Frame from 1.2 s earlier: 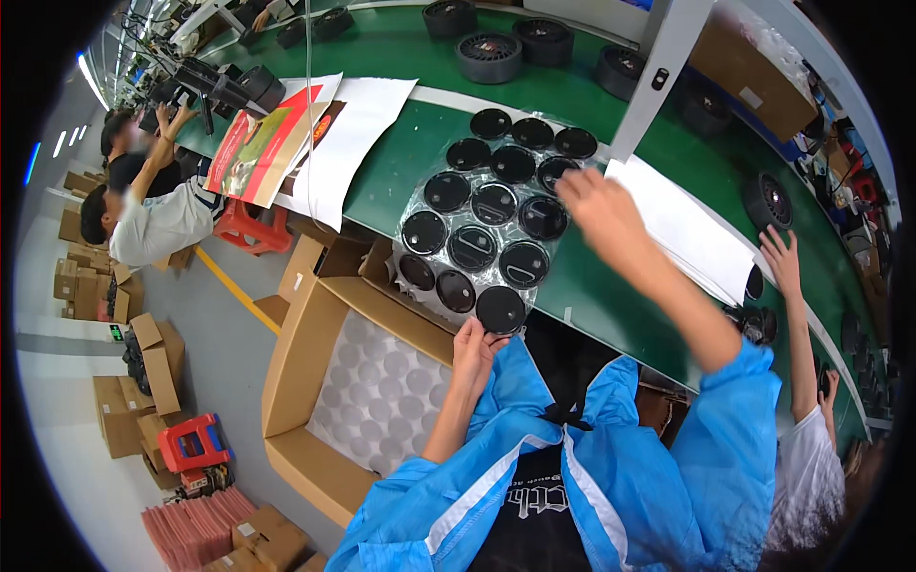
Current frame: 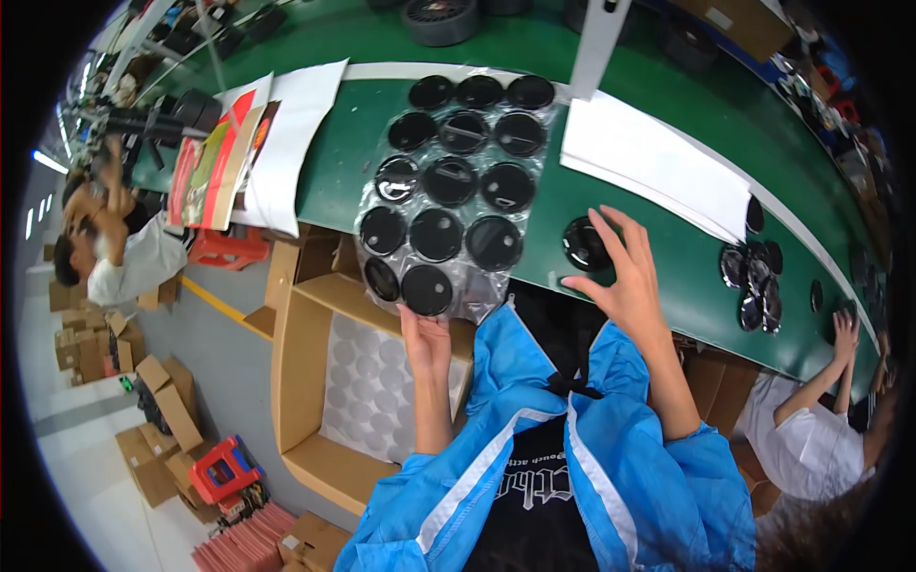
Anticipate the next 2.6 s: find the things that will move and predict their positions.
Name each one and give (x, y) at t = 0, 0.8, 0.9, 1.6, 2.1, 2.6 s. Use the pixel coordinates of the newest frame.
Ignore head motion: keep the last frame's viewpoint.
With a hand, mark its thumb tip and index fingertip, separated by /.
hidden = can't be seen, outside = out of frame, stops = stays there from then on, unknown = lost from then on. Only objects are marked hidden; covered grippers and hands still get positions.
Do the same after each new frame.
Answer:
glossy black disc: (426, 289) (430, 251) (451, 234) (659, 252) (659, 252) hidden
long white sheet: (655, 162) (655, 162) (655, 162) (655, 162) (658, 165) (657, 231)
left hand: (397, 306)/(407, 290) (398, 277)/(407, 272) (406, 273)/(414, 269) (516, 276)/(504, 255) (633, 284)/(644, 236) (598, 249)/(607, 243)
right hand: (566, 280)/(583, 220) (436, 271)/(437, 251) (470, 245)/(472, 232) (660, 186)/(674, 162) (649, 195)/(651, 185) (674, 264)/(668, 248)

